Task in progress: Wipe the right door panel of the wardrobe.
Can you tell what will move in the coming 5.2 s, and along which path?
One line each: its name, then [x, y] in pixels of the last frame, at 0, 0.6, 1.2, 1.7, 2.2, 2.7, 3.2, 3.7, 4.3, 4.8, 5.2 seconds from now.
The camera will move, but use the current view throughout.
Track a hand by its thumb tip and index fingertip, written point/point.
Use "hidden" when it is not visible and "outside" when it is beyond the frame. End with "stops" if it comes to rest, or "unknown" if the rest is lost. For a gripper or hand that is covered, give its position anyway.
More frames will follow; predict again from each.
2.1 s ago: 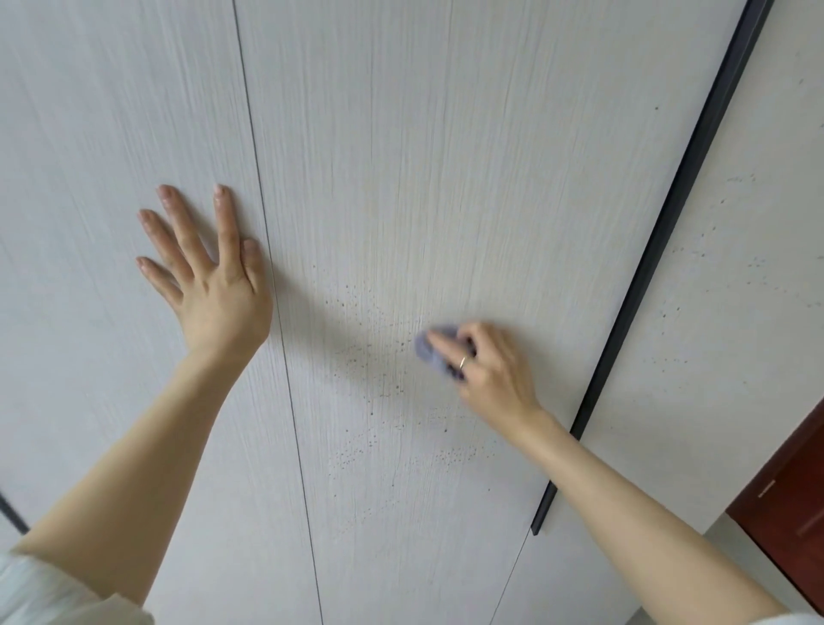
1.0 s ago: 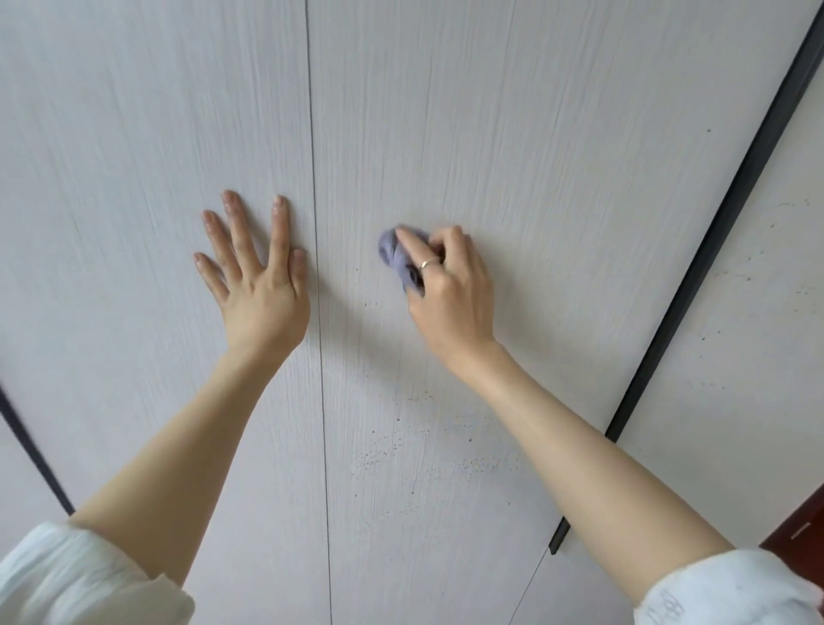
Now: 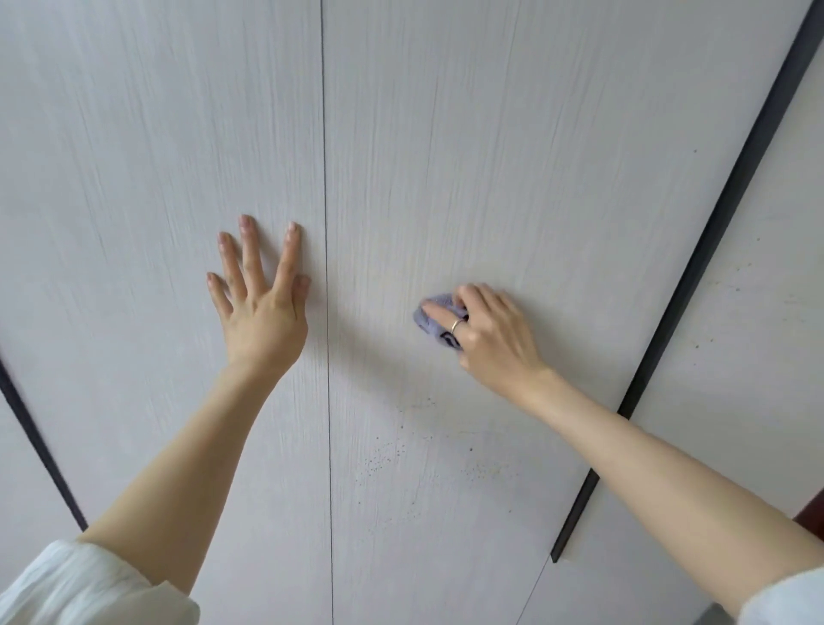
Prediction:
purple cleaning cloth: [442, 320] [720, 110] [561, 316] [523, 292] [437, 373] [404, 426] [369, 468] [345, 434] [426, 426] [498, 356] [509, 419]
left hand: [296, 277]/[286, 226] [301, 279]/[291, 226] [305, 294]/[296, 245] [307, 327]/[298, 282] [306, 332]/[300, 285] [307, 381]/[289, 336] [313, 381]/[290, 337] [311, 385]/[298, 341] [306, 385]/[298, 342] stops
right hand: [465, 319]/[435, 303] [737, 135]/[733, 81] [555, 331]/[559, 291] [523, 300]/[520, 268] [446, 370]/[429, 356] [402, 419]/[402, 418] [374, 448]/[370, 453] [361, 426]/[343, 416] [437, 432]/[424, 421] [504, 368]/[500, 344] [520, 434]/[511, 413]

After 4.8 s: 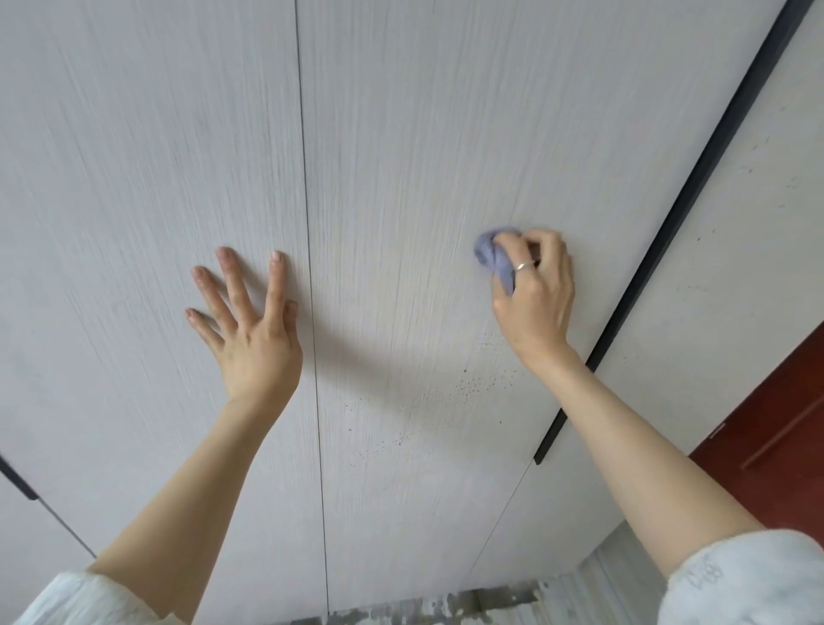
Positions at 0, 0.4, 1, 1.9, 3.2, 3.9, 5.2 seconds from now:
purple cleaning cloth: [501, 255] [507, 327] [532, 357] [596, 308] [463, 404] [479, 358] [350, 418]
left hand: [284, 304]/[273, 252] [286, 301]/[274, 253] [282, 302]/[272, 257] [287, 320]/[276, 269] [304, 382]/[304, 356] [309, 396]/[305, 368] [298, 422]/[289, 404]
right hand: [506, 268]/[504, 241] [517, 341]/[510, 319] [541, 376]/[535, 354] [605, 326]/[603, 298] [466, 407]/[465, 396] [481, 368]/[488, 345] [373, 423]/[355, 408]

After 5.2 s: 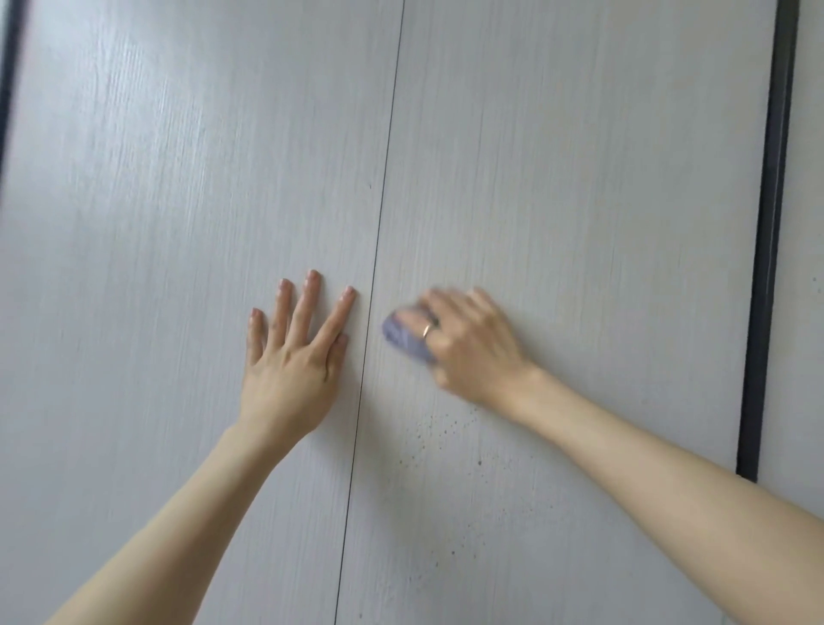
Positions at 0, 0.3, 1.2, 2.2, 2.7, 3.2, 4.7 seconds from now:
purple cleaning cloth: [411, 332] [386, 348] [349, 361] [316, 306] [349, 373] [377, 512] [577, 503]
left hand: [339, 334]/[336, 280] [337, 336]/[333, 283] [309, 385]/[298, 331] [304, 472]/[307, 405] [289, 510]/[274, 455] [334, 503]/[307, 414] [346, 486]/[315, 411]
right hand: [443, 339]/[418, 320] [399, 337]/[392, 330] [376, 376]/[345, 345] [348, 318]/[329, 298] [382, 389]/[352, 362] [390, 502]/[376, 490] [610, 505]/[574, 483]

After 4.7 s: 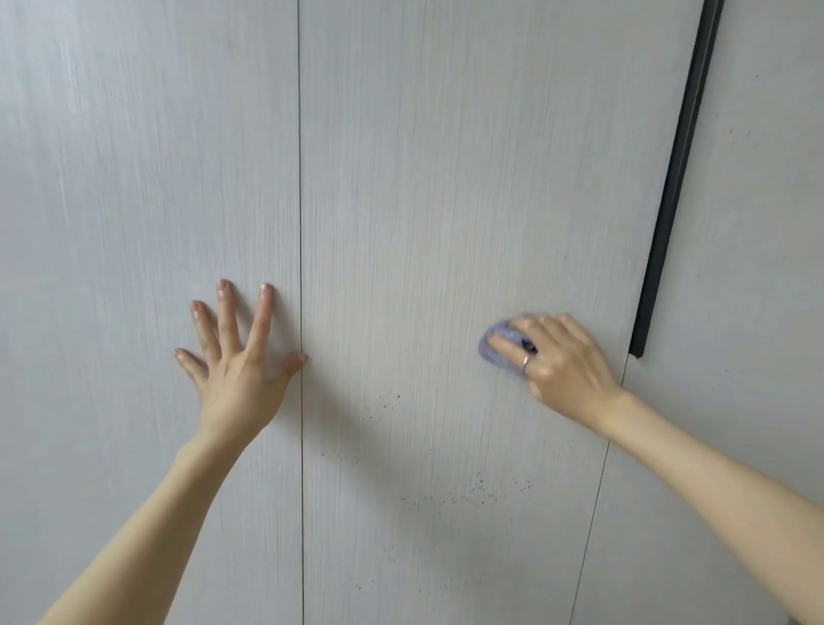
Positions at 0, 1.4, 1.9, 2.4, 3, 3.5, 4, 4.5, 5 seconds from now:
purple cleaning cloth: [507, 347] [614, 258] [587, 399] [545, 419] [518, 376] [484, 391] [433, 359] [398, 369] [358, 394]
left hand: [303, 350]/[264, 284] [297, 359]/[272, 313] [292, 373]/[277, 327] [289, 378]/[276, 331] [291, 379]/[276, 334] [292, 382]/[277, 337] [293, 386]/[273, 341] [292, 387]/[273, 342] [278, 415]/[265, 369]
right hand: [535, 345]/[506, 330] [646, 281]/[628, 247] [600, 420]/[587, 390] [551, 439]/[534, 407] [518, 387]/[509, 356] [490, 389]/[479, 365] [441, 358]/[429, 333] [410, 371]/[396, 348] [374, 389]/[354, 371]

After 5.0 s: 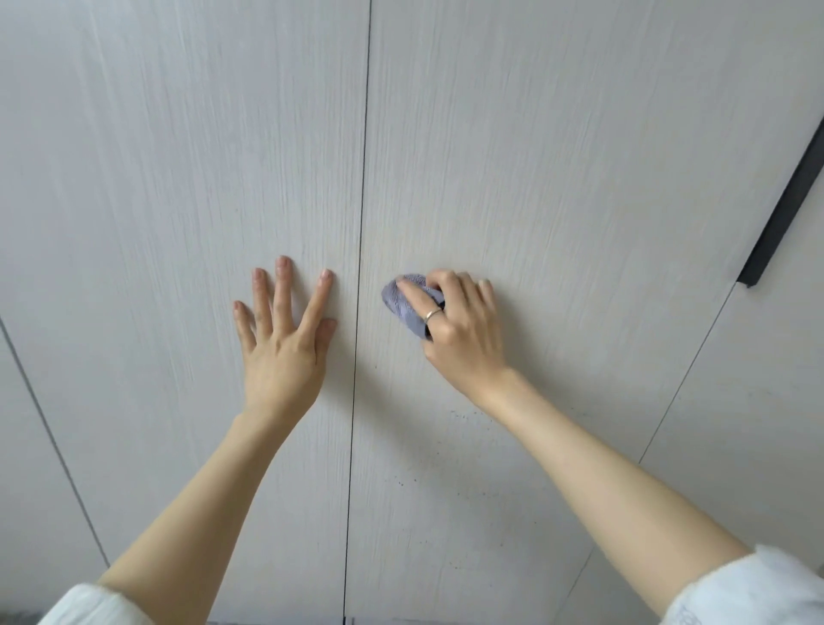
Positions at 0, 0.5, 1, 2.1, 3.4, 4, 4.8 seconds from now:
purple cleaning cloth: [413, 304] [368, 280] [285, 267] [233, 303] [437, 512] [526, 498] [585, 449]
left hand: [327, 320]/[315, 270] [297, 341]/[311, 296] [215, 355]/[238, 326] [182, 381]/[187, 343] [412, 492]/[430, 498] [431, 490]/[432, 475] [362, 415]/[358, 381]
right hand: [430, 300]/[411, 279] [386, 269]/[365, 255] [304, 248]/[287, 247] [266, 287]/[247, 279] [431, 526]/[438, 512] [520, 501]/[531, 481] [590, 450]/[580, 427]

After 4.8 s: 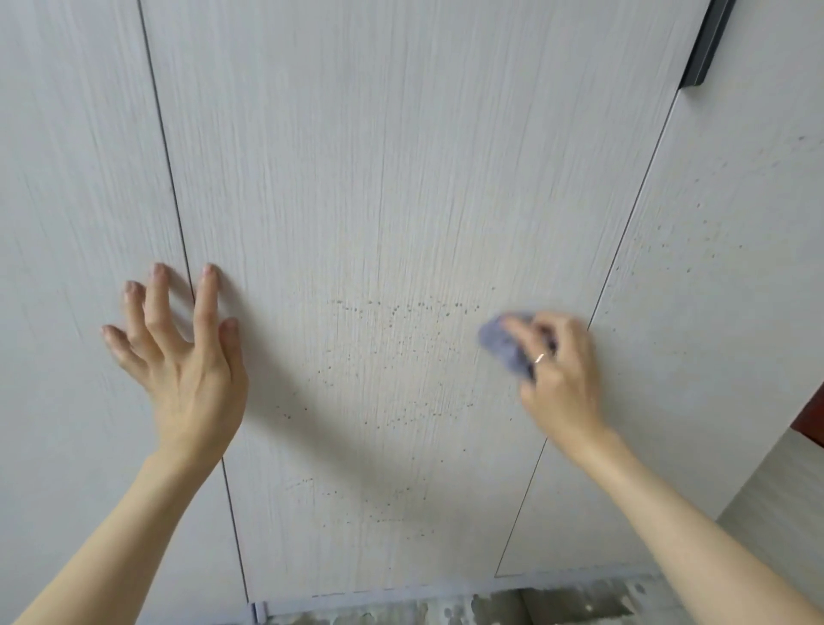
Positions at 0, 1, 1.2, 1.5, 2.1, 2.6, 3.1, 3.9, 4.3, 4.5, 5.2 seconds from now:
purple cleaning cloth: [514, 343] [403, 345] [363, 324] [359, 305] [294, 256] [243, 315] [241, 456] [361, 496] [423, 432] [390, 467] [501, 393]
left hand: [218, 320]/[204, 269] [233, 339]/[205, 285] [232, 356]/[211, 302] [215, 376]/[209, 326] [201, 406]/[191, 356] [191, 449]/[177, 399] [190, 445]/[172, 395] [204, 439]/[168, 394] [203, 437]/[173, 393] stops
right hand: [519, 343]/[507, 318] [417, 357]/[393, 320] [373, 333]/[351, 297] [378, 314]/[354, 273] [322, 278]/[295, 227] [270, 324]/[243, 282] [252, 436]/[237, 427] [376, 468]/[362, 467] [434, 432]/[424, 412] [410, 470]/[398, 457] [506, 396]/[508, 378]

